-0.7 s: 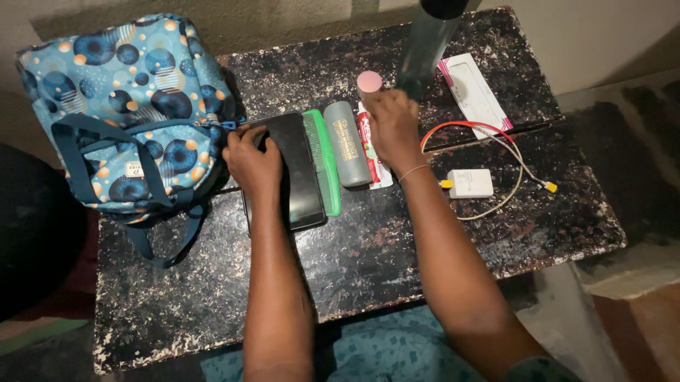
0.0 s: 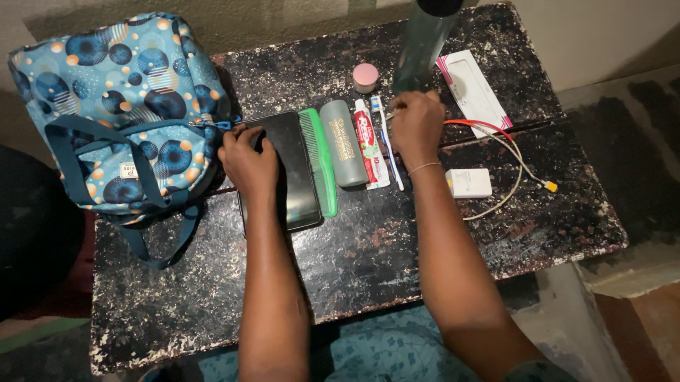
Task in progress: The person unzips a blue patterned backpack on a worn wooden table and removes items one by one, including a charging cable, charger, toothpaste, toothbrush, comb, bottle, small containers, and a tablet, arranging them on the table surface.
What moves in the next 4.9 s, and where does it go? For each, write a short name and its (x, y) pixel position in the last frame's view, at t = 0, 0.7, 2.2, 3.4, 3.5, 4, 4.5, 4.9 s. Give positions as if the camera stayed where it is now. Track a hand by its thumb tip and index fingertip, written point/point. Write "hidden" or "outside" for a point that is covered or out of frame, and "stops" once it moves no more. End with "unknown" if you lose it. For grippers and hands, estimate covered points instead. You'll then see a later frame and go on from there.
left hand: (264, 141)/(259, 131) (263, 142)/(259, 132) (264, 143)/(260, 132) (258, 143)/(254, 134) (256, 142)/(253, 134) (255, 151)/(254, 141) (236, 149)/(237, 137) (234, 147)/(229, 141)
right hand: (402, 109)/(392, 108) (382, 119)/(386, 111) (361, 124)/(372, 110) (327, 141)/(334, 116) (320, 140)/(323, 119) (274, 189)/(271, 162) (278, 171)/(279, 160) (271, 168)/(271, 143)

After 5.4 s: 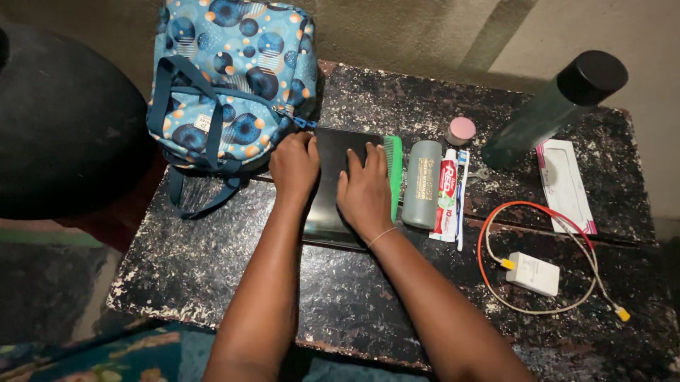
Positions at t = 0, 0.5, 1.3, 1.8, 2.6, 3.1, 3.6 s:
black tablet: (337, 188) (337, 188) (337, 188) (337, 188) (336, 180) (339, 159) (337, 148)
left hand: (313, 138)/(310, 139) (315, 139)/(304, 140) (351, 224)/(345, 207) (323, 144)/(320, 138) (324, 135)/(303, 157) (318, 135)/(324, 128) (305, 120)/(313, 125)
right hand: (342, 175)/(353, 150) (343, 172)/(359, 141) (342, 169)/(350, 146) (342, 171)/(350, 148) (345, 164)/(357, 140) (358, 153)/(395, 117) (363, 159)/(378, 114)

